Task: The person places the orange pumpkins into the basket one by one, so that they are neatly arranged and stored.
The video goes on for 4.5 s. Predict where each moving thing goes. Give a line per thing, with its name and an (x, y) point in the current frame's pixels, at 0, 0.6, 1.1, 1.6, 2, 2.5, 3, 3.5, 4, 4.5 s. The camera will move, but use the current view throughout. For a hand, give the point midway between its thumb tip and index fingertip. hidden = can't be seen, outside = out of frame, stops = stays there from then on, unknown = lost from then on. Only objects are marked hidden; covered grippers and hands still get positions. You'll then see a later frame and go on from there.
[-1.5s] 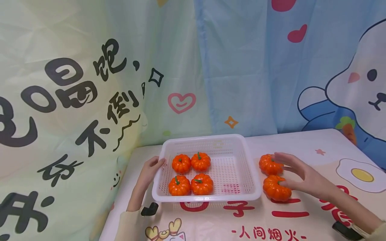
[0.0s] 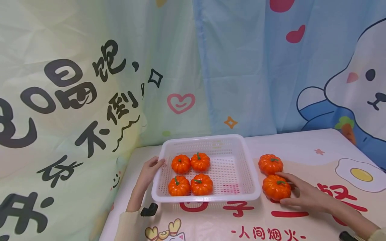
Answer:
small orange pumpkin: (276, 188) (276, 188) (277, 187) (279, 182) (280, 178) (280, 172) (274, 167) (264, 160) (248, 151) (237, 143)
right hand: (280, 185) (280, 186) (281, 184) (283, 180) (283, 175) (283, 169) (278, 163) (269, 157) (253, 150) (242, 142)

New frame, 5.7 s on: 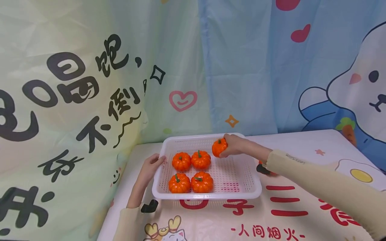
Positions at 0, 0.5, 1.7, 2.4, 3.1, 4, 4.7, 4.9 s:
small orange pumpkin: (221, 148) (219, 154) (220, 159) stops
right hand: (225, 146) (224, 151) (225, 158) (224, 153) (225, 154) (241, 149) (260, 144) (265, 143)

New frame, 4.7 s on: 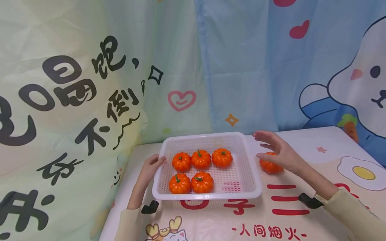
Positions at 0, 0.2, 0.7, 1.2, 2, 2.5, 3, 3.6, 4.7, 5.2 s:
small orange pumpkin: (272, 163) (272, 163) (272, 163) (272, 163) (273, 163) (272, 163) (272, 161) (271, 153) (257, 145) (243, 149)
right hand: (260, 143) (265, 142) (271, 145) (272, 155) (273, 161) (273, 161) (273, 159) (273, 151) (260, 143) (247, 147)

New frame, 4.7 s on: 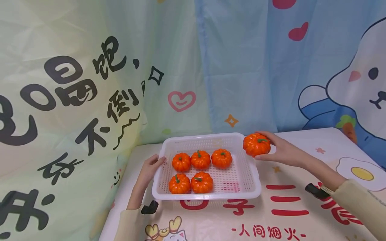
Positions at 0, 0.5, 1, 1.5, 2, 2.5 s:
small orange pumpkin: (256, 145) (244, 149) (230, 160) (224, 173) (224, 182) (225, 180)
right hand: (260, 144) (246, 147) (232, 159) (226, 172) (227, 182) (228, 179)

